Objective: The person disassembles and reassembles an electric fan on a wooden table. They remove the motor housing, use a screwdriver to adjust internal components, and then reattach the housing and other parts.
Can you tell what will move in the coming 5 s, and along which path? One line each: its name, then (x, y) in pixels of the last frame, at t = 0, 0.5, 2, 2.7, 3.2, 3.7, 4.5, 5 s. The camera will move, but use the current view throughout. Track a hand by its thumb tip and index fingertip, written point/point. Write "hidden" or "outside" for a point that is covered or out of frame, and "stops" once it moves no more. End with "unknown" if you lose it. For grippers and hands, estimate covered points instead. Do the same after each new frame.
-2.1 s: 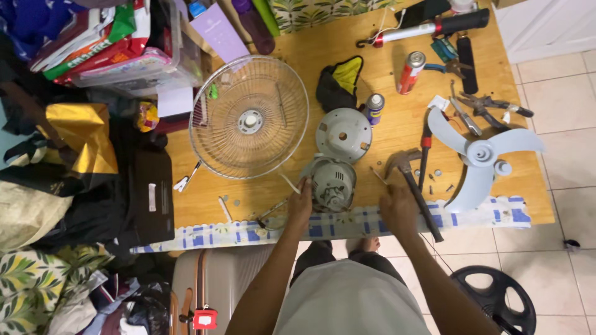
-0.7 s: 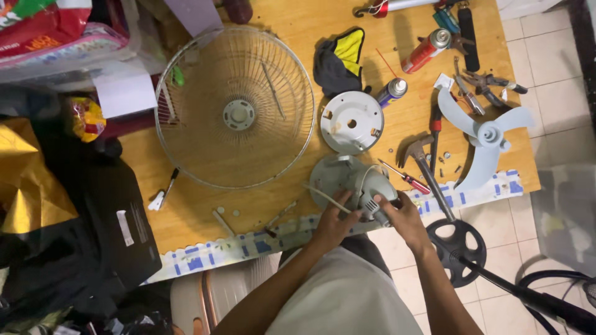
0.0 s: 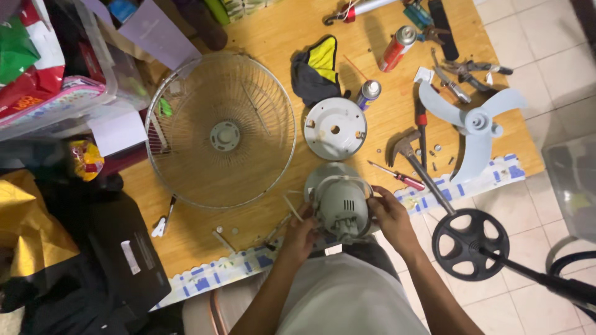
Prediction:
left hand: (315, 220)/(316, 198) (307, 211)/(310, 195) (308, 193)/(316, 191) (323, 194)/(330, 193) (320, 202)/(316, 193) (318, 201)/(316, 190) (305, 210)/(315, 193) (300, 207)/(311, 201)
right hand: (372, 202)/(372, 189) (360, 187)/(358, 178) (335, 229)/(334, 214) (348, 215)/(370, 183) (348, 212)/(376, 182) (352, 220)/(376, 184) (358, 227)/(370, 180) (361, 197)/(359, 197)

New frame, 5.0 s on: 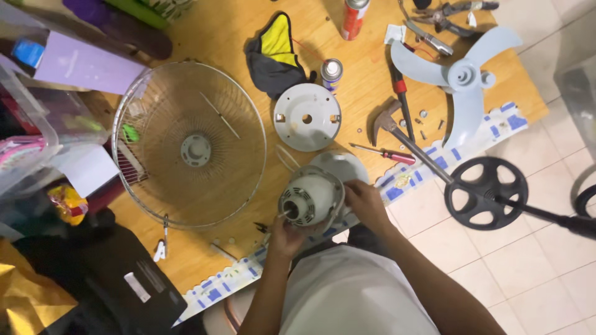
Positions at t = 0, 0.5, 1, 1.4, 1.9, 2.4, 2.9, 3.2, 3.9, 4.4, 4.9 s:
grey fan motor with base: (319, 194) (320, 194) (317, 194) (312, 190) (310, 188) (300, 194) (295, 188) (296, 185) (298, 186) (299, 190) (308, 192)
claw hammer: (411, 145) (411, 145) (411, 145) (411, 145) (411, 145) (411, 145) (411, 145) (393, 139) (391, 144) (382, 140) (380, 142)
red-handled screwdriver: (386, 154) (386, 154) (386, 154) (386, 154) (386, 154) (386, 154) (386, 154) (386, 154) (386, 154) (372, 155) (375, 155)
left hand: (284, 213)/(296, 201) (289, 207)/(297, 189) (288, 198)/(296, 180) (278, 196)/(285, 186) (277, 192)/(285, 179) (270, 196)/(275, 186) (256, 191)/(265, 184) (260, 187)/(271, 179) (263, 190)/(270, 182) (267, 198)/(273, 191) (269, 202)/(279, 197)
right hand: (345, 188)/(343, 187) (340, 186)/(340, 185) (337, 186)/(338, 187) (333, 187)/(335, 183) (325, 186)/(328, 182) (316, 186)/(319, 185) (390, 166)/(390, 155) (409, 165)/(413, 159) (426, 138)/(429, 133) (388, 169)/(402, 152) (382, 168)/(396, 157)

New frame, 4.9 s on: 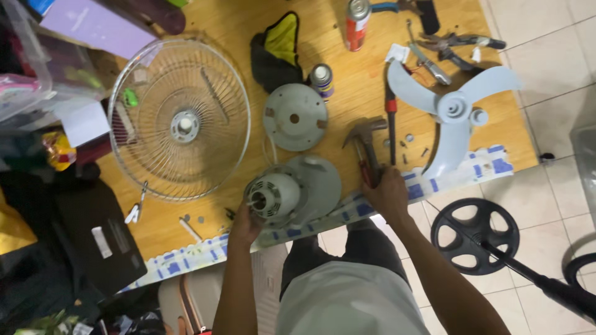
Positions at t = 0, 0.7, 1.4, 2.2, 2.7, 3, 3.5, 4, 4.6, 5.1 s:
grey fan motor with base: (290, 193) (285, 198) (273, 207) (289, 200) (278, 200) (257, 217) (262, 214) (278, 191) (274, 188) (268, 185)
claw hammer: (371, 155) (366, 154) (360, 165) stops
left hand: (247, 196)/(259, 192) (233, 209)/(255, 197) (222, 222)/(246, 203) (249, 189)/(269, 182) (232, 192)/(255, 184) (211, 221)/(230, 210) (214, 223)/(234, 213) (240, 190)/(257, 187) (230, 184)/(245, 179) (230, 179)/(248, 177)
right hand: (363, 182)/(380, 172) (367, 183)/(375, 177) (297, 240)/(294, 220) (302, 241)/(298, 226) (300, 256)/(290, 241) (294, 255)/(286, 249) (301, 244)/(290, 232) (323, 219)/(322, 202) (394, 162)/(399, 159) (432, 168)/(429, 167)

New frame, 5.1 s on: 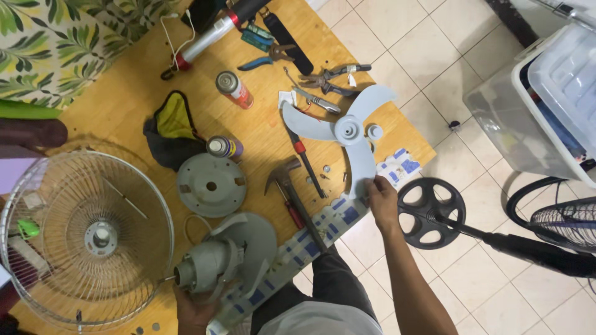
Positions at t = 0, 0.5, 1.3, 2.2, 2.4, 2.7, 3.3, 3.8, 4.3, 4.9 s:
grey fan motor with base: (222, 259) (222, 260) (245, 254) (247, 268) (251, 269) (245, 267) (236, 274) (232, 277) (234, 274) (237, 272)
light blue three-blade fan propeller: (348, 130) (367, 75) (324, 86) stops
round grey motor cover plate: (211, 185) (211, 185) (211, 185) (180, 169) (166, 162) stops
black and red brush: (300, 150) (300, 150) (300, 150) (300, 150) (300, 150) (300, 150) (306, 162) (307, 160) (309, 153) (309, 153)
left hand: (176, 274)/(199, 259) (176, 277)/(197, 262) (193, 274)/(216, 258) (195, 292)/(220, 271) (199, 292)/(224, 273) (194, 293)/(217, 273) (187, 292)/(208, 279) (182, 294)/(205, 278) (185, 290)/(207, 276) (187, 292)/(208, 277)
right hand: (367, 181)/(366, 179) (395, 140)/(389, 138) (342, 168)/(343, 165) (210, 176)/(215, 176) (189, 168)/(196, 173) (240, 202)/(243, 195) (334, 212)/(340, 204) (333, 213)/(338, 209) (345, 206)/(349, 203) (331, 205)/(335, 201)

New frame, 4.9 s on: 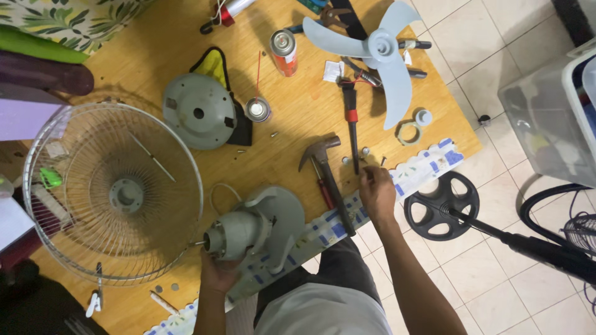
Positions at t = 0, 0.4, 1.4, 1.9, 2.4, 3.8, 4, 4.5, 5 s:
grey fan motor with base: (252, 230) (255, 226) (256, 227) (253, 225) (260, 226) (249, 224) (244, 222) (246, 216) (247, 221)
claw hammer: (331, 183) (329, 171) (319, 111) (310, 109) (333, 136) stops
red-handled screwdriver: (323, 189) (320, 185) (318, 126) (309, 126) (323, 141) stops
small metal fastener: hidden hidden hidden (315, 152) (312, 168) (318, 209) (330, 204) hidden hidden
left hand: (204, 242)/(224, 231) (204, 239)/(226, 229) (206, 240)/(230, 226) (202, 241)/(228, 224) (210, 242)/(233, 225) (198, 238)/(221, 221) (195, 234)/(217, 219) (195, 230)/(215, 216) (193, 234)/(217, 220)
right hand: (360, 173)/(364, 171) (323, 202)/(343, 183) (325, 133)/(331, 122) (322, 128)/(328, 117) (312, 167)/(318, 166) (321, 213)/(321, 207) (335, 208)/(331, 201) (330, 193)/(325, 194) (314, 155)/(317, 148)

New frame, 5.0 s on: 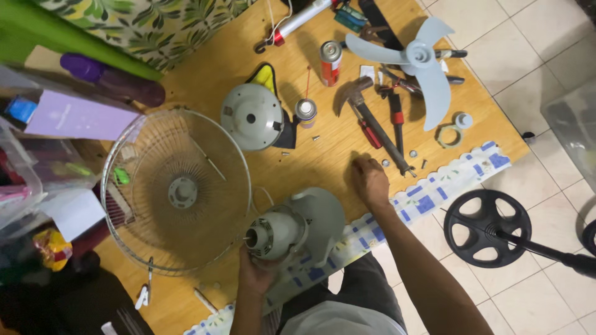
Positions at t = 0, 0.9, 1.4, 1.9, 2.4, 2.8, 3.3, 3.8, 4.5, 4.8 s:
grey fan motor with base: (292, 230) (297, 234) (288, 234) (293, 236) (300, 240) (304, 240) stops
small metal fastener: hidden (350, 224) (360, 213) (374, 200) (357, 212) (344, 222) (326, 234) hidden hidden hidden
left hand: (245, 238)/(265, 228) (246, 245)/(270, 232) (236, 246)/(259, 233) (244, 246)/(263, 235) (250, 250)/(270, 239) (257, 248)/(280, 239) (257, 248)/(278, 240) (260, 249)/(281, 241) (263, 247)/(281, 242) (261, 243)/(280, 237)
right hand: (354, 166)/(356, 160) (355, 229)/(353, 225) (364, 215)/(364, 212) (376, 206)/(380, 200) (379, 210)/(381, 198) (359, 225)/(358, 221) (333, 238)/(330, 233) (327, 237)/(329, 236) (326, 239)/(329, 235) (327, 251)/(325, 247)

